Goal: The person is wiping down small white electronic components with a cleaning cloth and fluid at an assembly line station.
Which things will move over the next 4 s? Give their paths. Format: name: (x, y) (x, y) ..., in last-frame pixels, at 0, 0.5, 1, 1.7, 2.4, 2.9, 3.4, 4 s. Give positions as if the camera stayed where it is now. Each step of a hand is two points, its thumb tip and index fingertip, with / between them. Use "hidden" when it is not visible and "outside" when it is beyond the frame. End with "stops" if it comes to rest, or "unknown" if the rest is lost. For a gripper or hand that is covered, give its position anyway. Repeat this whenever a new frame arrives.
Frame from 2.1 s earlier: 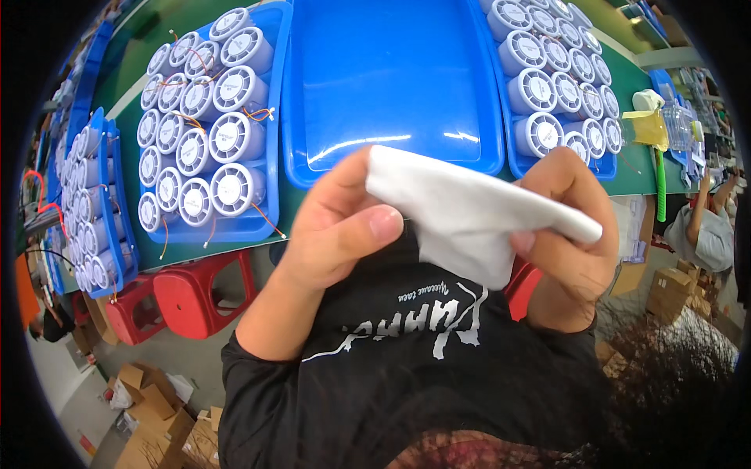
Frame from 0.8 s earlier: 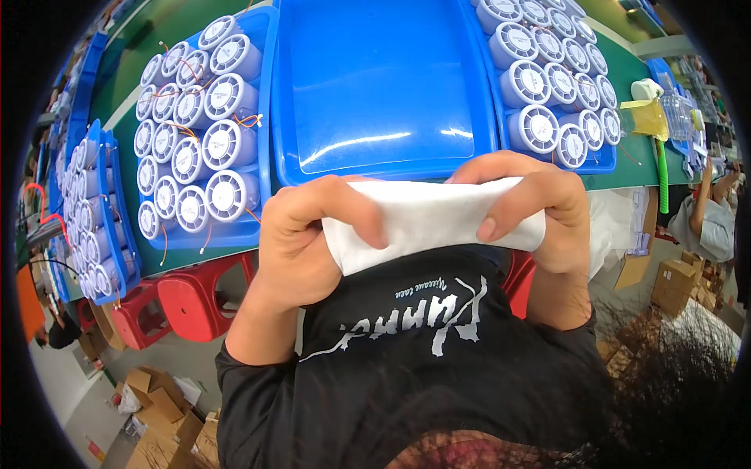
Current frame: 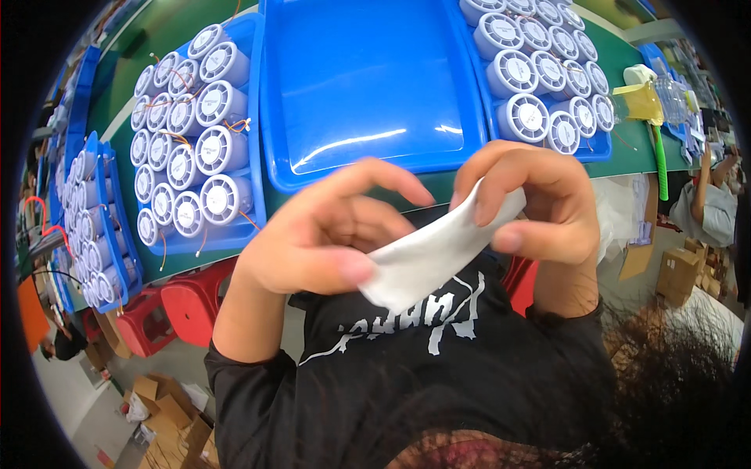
white cleaning cloth: (437, 249) (396, 162) (361, 143) (343, 147) (349, 137) (361, 141) (394, 155) (399, 157)
clear plastic bottle with yellow label: (652, 102) (652, 102) (667, 72) (473, 154) (547, 196) (534, 209) (555, 157) (556, 164)
left hand: (366, 270)/(414, 193) (399, 179)/(407, 127) (332, 117)/(362, 97) (322, 123)/(346, 98) (290, 111)/(361, 84) (308, 111)/(372, 91) (346, 114)/(411, 109) (347, 122)/(413, 116)
right hand: (499, 242)/(487, 217) (677, 151)/(681, 147) (631, 86)/(651, 62) (521, 307)/(594, 52) (466, 268)/(504, 107) (465, 270)/(493, 120) (484, 223)/(523, 48) (484, 231)/(530, 73)

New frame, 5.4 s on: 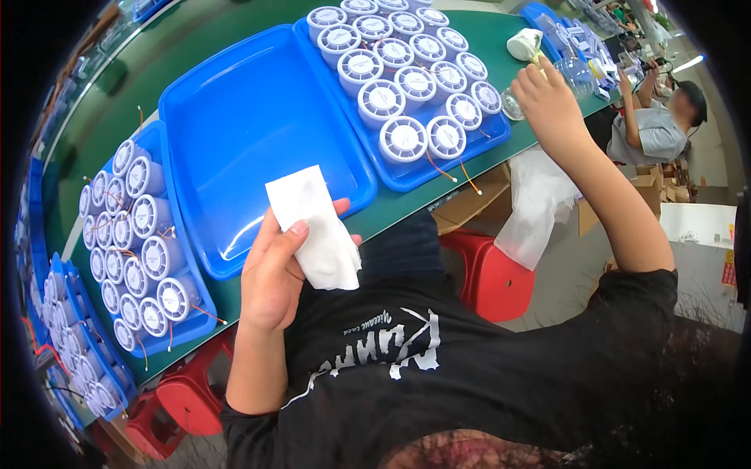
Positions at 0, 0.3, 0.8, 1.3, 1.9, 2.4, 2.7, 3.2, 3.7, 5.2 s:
white cleaning cloth: (315, 227) (361, 247) (286, 246) hidden hidden hidden hidden (303, 293) (310, 267) (352, 211)
white cylindrical component with wire: (178, 297) (178, 297) (178, 297) (178, 297) (178, 297) (178, 297) (178, 297) (178, 297) (179, 309) (269, 276)
left hand: (300, 219)/(312, 184) (353, 253)/(345, 176) (230, 262)/(214, 202) (485, 277)/(498, 258) (405, 306)/(416, 288) (379, 333)/(389, 319) (300, 349)/(307, 328) (194, 305)/(154, 274) (190, 332)/(162, 287) (279, 312)/(215, 259)
right hand: (534, 101)/(529, 84) (419, 225)/(410, 168) (293, 267)/(299, 258) (273, 345)/(259, 351) (305, 343)/(291, 338) (308, 335)/(292, 330) (302, 324)/(298, 315) (298, 266)/(284, 282) (323, 216)/(294, 234) (351, 187)/(332, 188)

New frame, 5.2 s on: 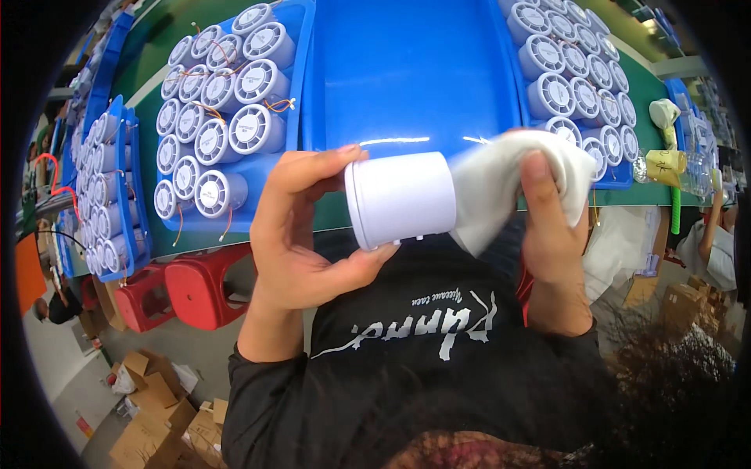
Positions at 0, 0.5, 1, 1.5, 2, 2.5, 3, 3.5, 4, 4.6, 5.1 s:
white cleaning cloth: (516, 178) (483, 193) (485, 172) (476, 171) (484, 177) (479, 159) (431, 142) (471, 198) (452, 204) (480, 189) (404, 185)
white cylindrical component with wire: (401, 199) (417, 173) (440, 178) (429, 171) (440, 167) (422, 165) (425, 176) (385, 104) (398, 112) stops
white cylindrical component with wire: (256, 129) (256, 129) (256, 129) (256, 129) (256, 129) (256, 129) (256, 129) (256, 129) (255, 135) (402, 188) (427, 238)
left hand: (382, 242)/(347, 151) (407, 218)/(375, 127) (410, 216)/(392, 128) (407, 217)/(376, 120) (416, 215)/(394, 118) (387, 201)/(389, 129) (389, 206)/(344, 103) (383, 132)/(377, 65) (263, 153)/(239, 110) (385, 235)/(370, 137) (411, 238)/(391, 148)
right hand: (533, 157)/(502, 146) (512, 185)/(449, 180) (494, 185)/(470, 176) (469, 184)/(459, 175) (467, 199)/(473, 175) (503, 114)/(452, 122) (457, 189)/(454, 129) (519, 185)/(485, 167) (493, 185)/(455, 179) (519, 172)/(481, 158) (431, 245)/(418, 189)

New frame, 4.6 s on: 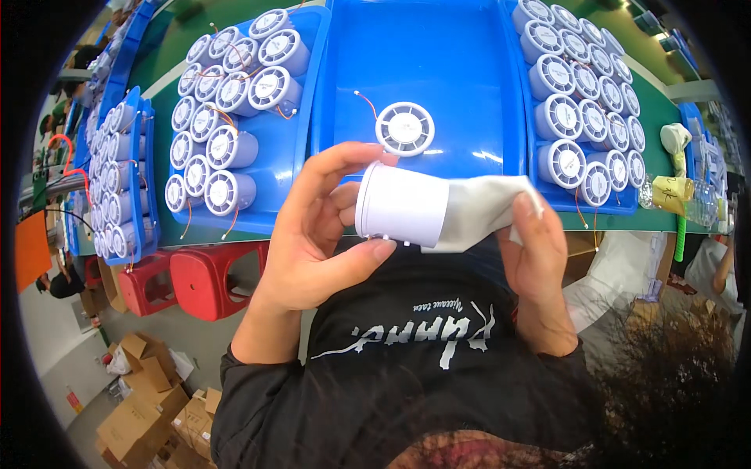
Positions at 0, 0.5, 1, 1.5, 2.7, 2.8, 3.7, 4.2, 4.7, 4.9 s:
white cleaning cloth: (481, 209) (404, 202) (441, 247) (540, 188) (467, 213) (464, 214) (503, 202) (474, 172) (500, 191) (443, 196)
white cylindrical component with wire: (402, 205) (422, 255) (439, 303) (421, 211) (431, 209) (429, 203) (434, 221) (424, 223) (422, 221) (419, 227)
left hand: (384, 247)/(376, 153) (408, 253)/(397, 164) (389, 300)/(448, 275) (402, 252)/(383, 160) (397, 250)/(400, 173) (390, 237)/(407, 184) (392, 246)/(404, 176) (381, 247)/(368, 166) (379, 248)/(362, 186) (383, 251)/(370, 200)
right hand: (520, 195)/(486, 178) (426, 261)/(417, 207) (433, 260)/(411, 286) (580, 196)/(529, 163) (481, 205)/(452, 206) (477, 182)/(446, 199) (538, 165)/(487, 163) (510, 199)/(469, 178) (542, 198)/(499, 170) (452, 242)/(448, 183)

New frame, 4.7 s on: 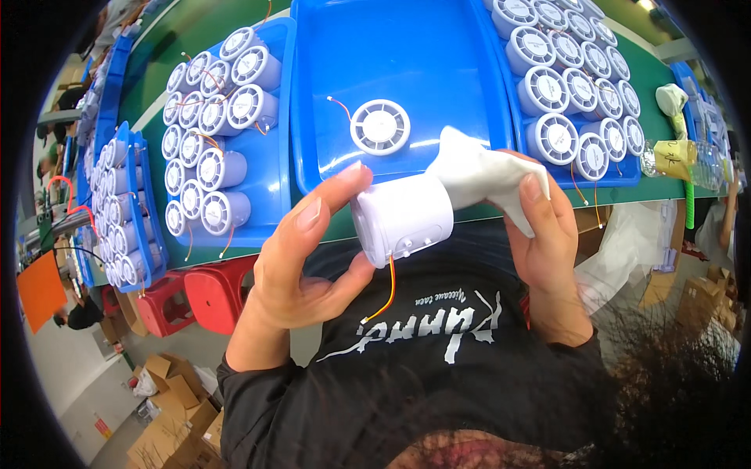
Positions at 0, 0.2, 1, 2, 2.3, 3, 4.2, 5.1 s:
white cleaning cloth: (487, 176) (421, 190) (418, 286) (448, 232) (444, 233) (391, 264) (406, 249) (481, 189)
white cylindrical component with wire: (402, 218) (400, 225) (352, 199) (326, 124) stops
white cylindrical component with wire: (224, 212) (224, 212) (224, 212) (224, 212) (224, 212) hidden (379, 269) (400, 204)
left hand: (369, 249)/(327, 194) (374, 252)/(333, 207) (332, 235)/(252, 196) (378, 173)/(357, 109) (410, 246)/(391, 229) (273, 209)/(247, 193) (391, 291)/(371, 220) (386, 251)/(344, 163)
right hand: (531, 178)/(486, 154) (437, 236)/(423, 176) (442, 280)/(423, 280) (509, 203)/(457, 196) (487, 213)/(480, 186) (438, 227)/(381, 238) (376, 321)/(378, 220) (504, 218)/(464, 176)

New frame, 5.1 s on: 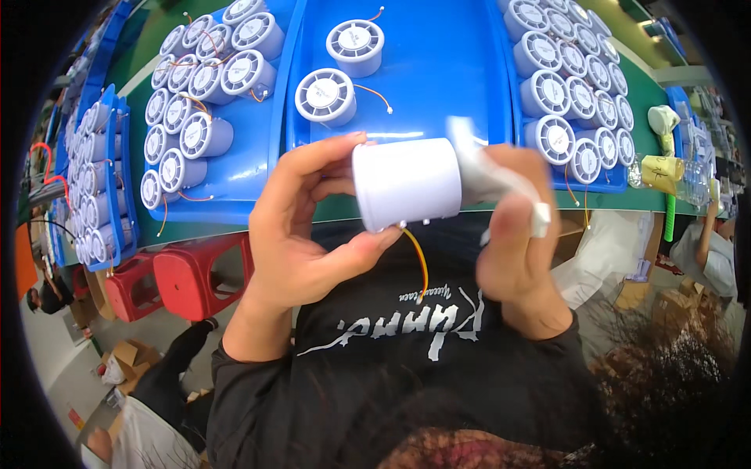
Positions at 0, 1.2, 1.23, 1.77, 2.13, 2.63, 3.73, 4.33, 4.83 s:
white cleaning cloth: (493, 176) (442, 204) (445, 204) (448, 207) (438, 197) (521, 153) (509, 172) (476, 190) (417, 198)
white cylindrical component with wire: (406, 183) (404, 184) (406, 182) (414, 179) (396, 182) (399, 189) (414, 165) (378, 114) (386, 116)
left hand: (384, 233)/(350, 134) (378, 226)/(355, 137) (383, 226)/(350, 128) (382, 220)/(363, 131) (373, 213)/(375, 156) (374, 225)/(337, 132) (386, 203)/(353, 91) (381, 137)/(390, 83) (275, 74)/(243, 49)
right hand: (520, 205)/(473, 162) (437, 199)/(435, 192) (438, 204)/(440, 190) (434, 214)/(444, 191) (442, 146)/(412, 164) (555, 143)/(526, 112) (550, 190)/(512, 158) (522, 209)/(473, 185) (452, 206)/(425, 201)

